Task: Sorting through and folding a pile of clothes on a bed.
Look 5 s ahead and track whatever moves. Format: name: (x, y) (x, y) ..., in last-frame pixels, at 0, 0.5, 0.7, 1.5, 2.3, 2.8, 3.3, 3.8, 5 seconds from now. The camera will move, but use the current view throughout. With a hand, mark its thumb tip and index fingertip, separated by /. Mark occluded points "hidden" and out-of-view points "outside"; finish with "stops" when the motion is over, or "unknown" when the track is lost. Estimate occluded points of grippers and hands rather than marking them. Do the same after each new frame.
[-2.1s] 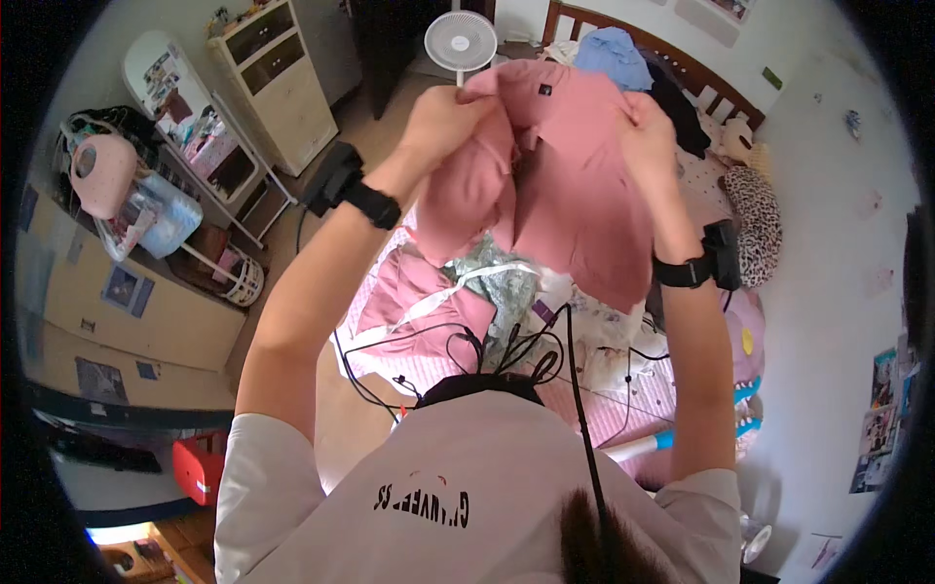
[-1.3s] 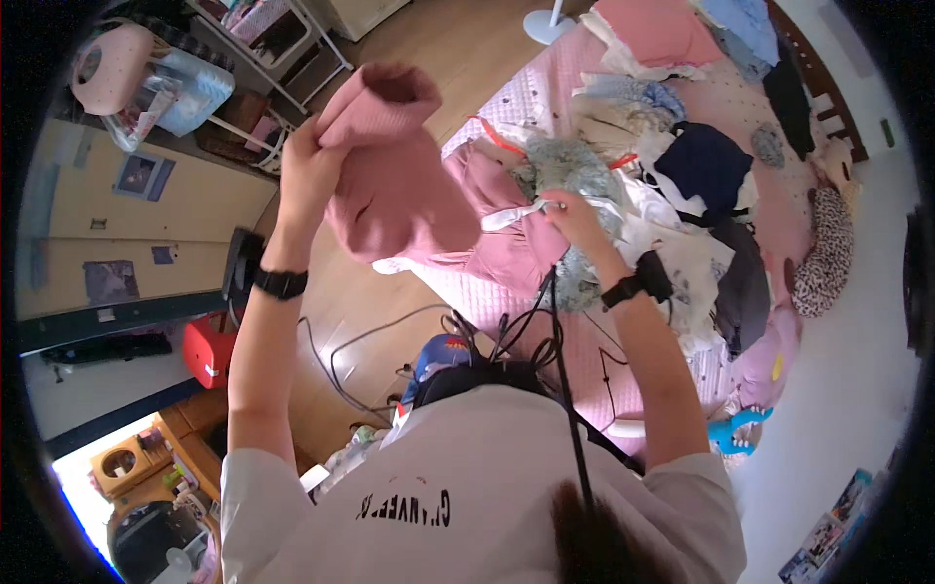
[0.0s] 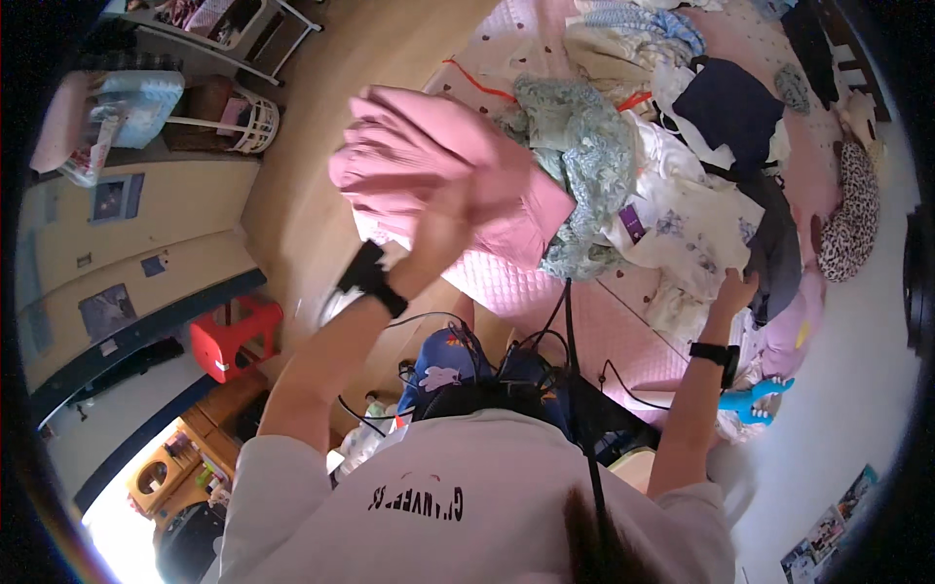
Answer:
pink collared top: (446, 168) (457, 176) (444, 178) (410, 195) (305, 379) (209, 387) (155, 376) (97, 329) hidden
left hand: (468, 214)/(473, 176) (456, 244)/(452, 234) (457, 241)/(463, 254) (467, 232)/(483, 243) (325, 294)/(329, 286) (238, 302)/(240, 295) (181, 298)/(181, 294) (163, 252)/(167, 254) outside
right hand: (735, 270)/(753, 270) (523, 193)/(535, 163) (534, 207)/(552, 189) (521, 222)/(528, 226) (385, 204)/(371, 214) (253, 238)/(251, 243) (156, 287)/(163, 291) (174, 226)/(170, 232) outside

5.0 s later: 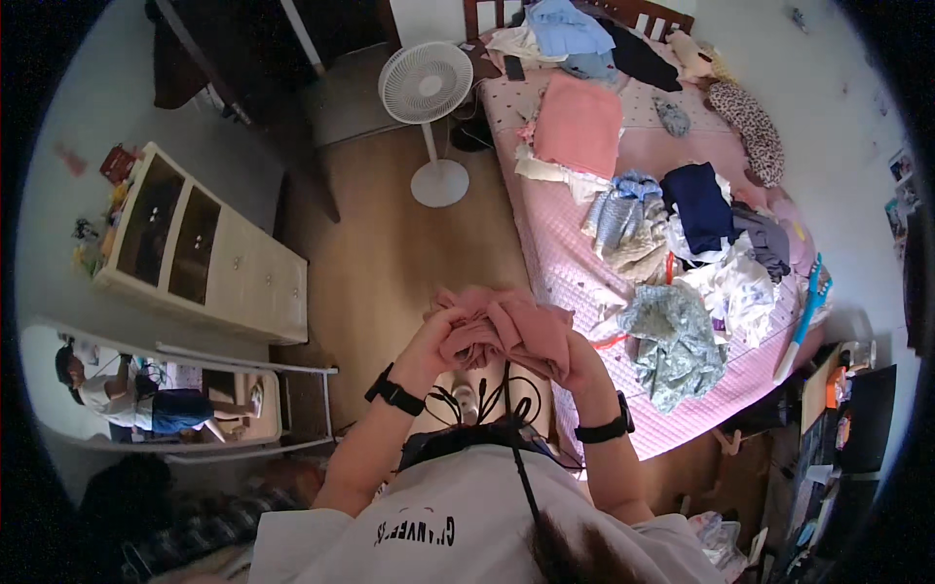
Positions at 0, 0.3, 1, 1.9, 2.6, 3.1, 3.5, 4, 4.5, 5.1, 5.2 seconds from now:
pink collared top: (504, 330) (496, 171) (590, 4) (604, 94) (604, 131) stops
beige and blue knitwear bundle: (628, 226) (628, 226) (628, 226) (628, 226) (623, 243) (639, 176) (654, 157) (649, 169) stops
green patterned dress: (672, 343) (672, 343) (672, 343) (672, 343) (672, 343) (672, 343) (672, 343) (731, 288) (721, 187) (733, 110) (733, 113)
left hand: (470, 306)/(485, 319) (476, 212)/(489, 223) (553, 43)/(562, 48) (554, 125)/(541, 127) (529, 104)/(517, 105) (621, 148)/(622, 158) (658, 117)/(656, 125) (672, 220)/(692, 212) (719, 86)/(721, 92) outside outside
right hand: (547, 319)/(525, 318) (550, 236)/(535, 235) (619, 60)/(612, 62) (566, 147)/(596, 153) (617, 254)/(622, 265) (626, 156)/(630, 152) (671, 289)/(686, 307) (692, 228)/(694, 227) (678, 287)/(711, 316) (690, 261)/(695, 264) (696, 280)/(701, 282)

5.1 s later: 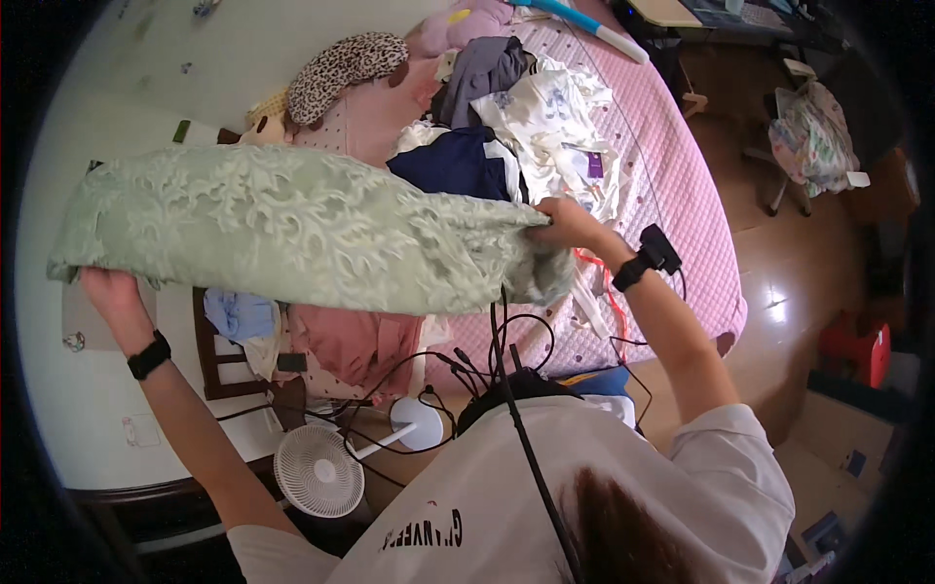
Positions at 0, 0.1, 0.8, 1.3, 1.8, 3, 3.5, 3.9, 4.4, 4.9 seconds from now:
green patterned dress: (307, 226) (314, 227) (480, 192) (350, 143) (300, 64) (522, 112) (297, 226) (356, 230) (359, 195) (359, 195)
white floral satin dress: (552, 124) (552, 124) (552, 124) (552, 124) (552, 124) (552, 124) (552, 124) (552, 124) (523, 114) (462, 102)
left hand: (80, 239)/(90, 215) (80, 231)/(89, 210) (479, 201)/(400, 108) (241, 66)/(262, 54) (117, 81)/(125, 87) (363, 182)/(368, 162) (234, 199)/(229, 169) (353, 259)/(353, 232) (421, 206)/(395, 157) (424, 154)/(427, 144)
right hand: (530, 237)/(531, 222) (553, 224)/(554, 211) (438, 60)/(422, 76) (384, 131)/(378, 83) unknown

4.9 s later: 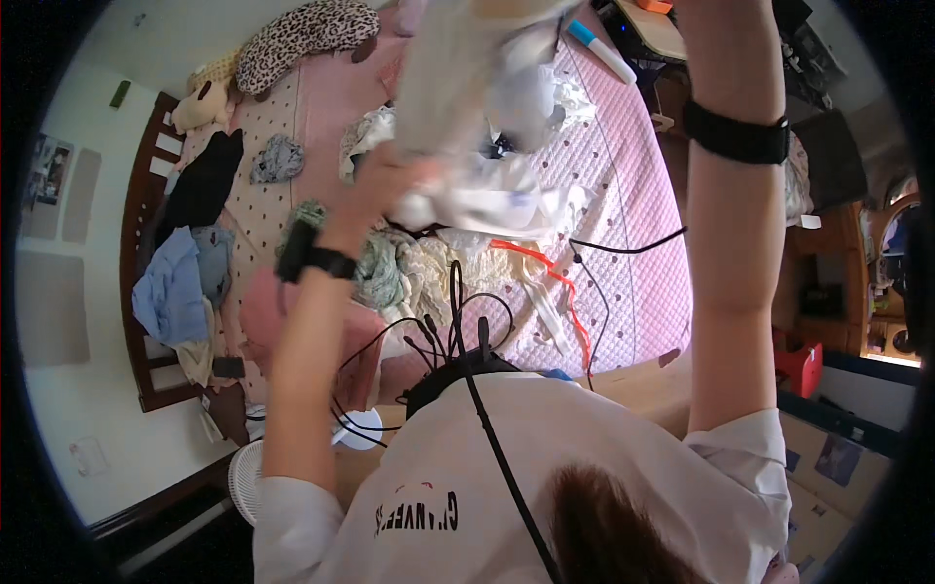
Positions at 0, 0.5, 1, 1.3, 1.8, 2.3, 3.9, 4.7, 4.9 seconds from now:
white floral satin dress: (475, 117) (237, 273) (324, 243) stops
navy garment with white trim: (419, 182) (419, 182) (404, 174) (383, 172) (358, 224) (376, 241) (416, 169) stops
black and cream garment: (374, 138) (374, 138) (374, 138) (374, 138) (423, 179) (402, 196) (386, 191) stops
white garment with straps: hidden (513, 99) (513, 99) (513, 99) (513, 99) (513, 99) (505, 152) (484, 187) (484, 187)
left hand: (414, 170)/(415, 157) (95, 196)/(93, 167) (316, 258)/(309, 249) (379, 240)/(398, 251) (335, 249)/(353, 242) (366, 247)/(376, 247) (404, 220)/(392, 203) (376, 246)/(376, 244) (370, 249)/(370, 247)

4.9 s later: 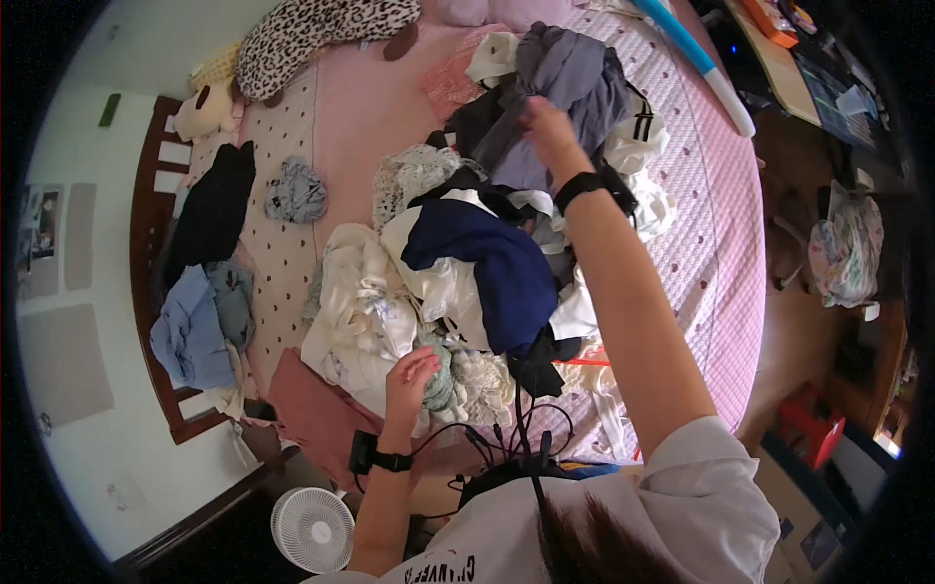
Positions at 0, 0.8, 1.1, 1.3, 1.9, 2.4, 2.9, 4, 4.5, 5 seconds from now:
grey-purple garment: (562, 95) (642, 243) (690, 527) stops
dark sweatshirt with red stripes: (475, 120) (475, 120) (475, 120) (498, 129) (806, 71) (858, 374) hidden outside hidden hidden
left hand: (428, 361)/(427, 350) (510, 337)/(512, 300) (511, 344)/(512, 315) (512, 342)/(512, 314) (523, 332)/(515, 303) (609, 438)/(583, 343) (568, 384)/(558, 355) (514, 565)/(612, 583) unknown
right hand: (531, 102)/(527, 103) (702, 276)/(719, 264) (517, 167)/(516, 125) (540, 173)/(542, 163) unknown

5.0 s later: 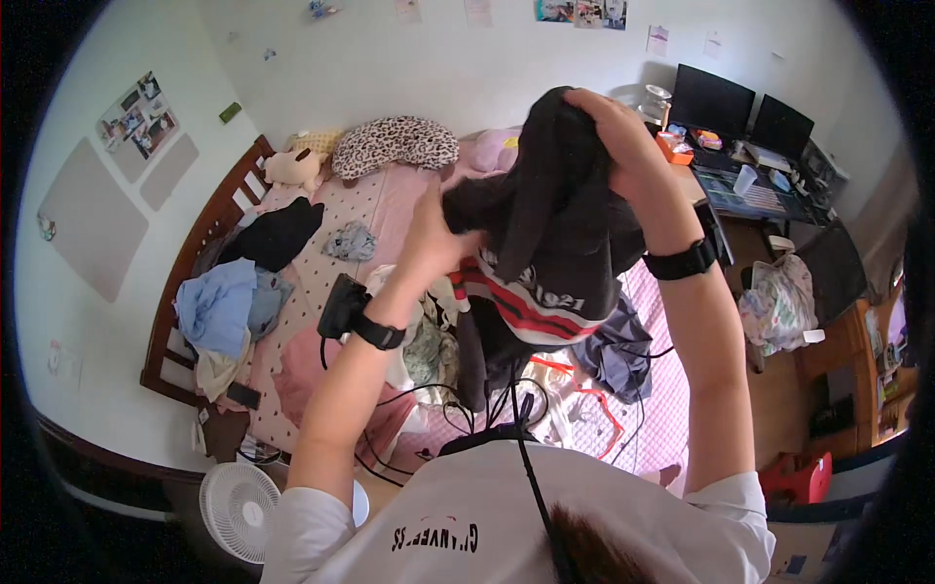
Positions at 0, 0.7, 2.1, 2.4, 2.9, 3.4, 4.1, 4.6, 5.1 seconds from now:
dark sweatshirt with red stripes: (548, 226) (515, 249) (581, 207) (587, 195) (573, 208) (611, 273) (551, 342) stops
white lace garment: (479, 230) (479, 230) (479, 230) (479, 230) (479, 230) (479, 230) (479, 230) (504, 249) (537, 241)
left hand: (475, 220)/(453, 180) (483, 142)/(504, 142) (453, 124)/(449, 118) (453, 98)/(455, 101) (461, 104)/(461, 100) (398, 201)/(401, 200) (439, 367)/(427, 338) (445, 374)/(433, 348) (444, 374)/(431, 348)
right hand: (572, 98)/(552, 107) (589, 270)/(551, 251) (662, 14)/(665, 20) (670, 13)/(675, 20) (676, 58)/(682, 65) (639, 181)/(641, 178) (506, 257)/(502, 243) (522, 239)/(523, 238) (550, 224)/(545, 209)

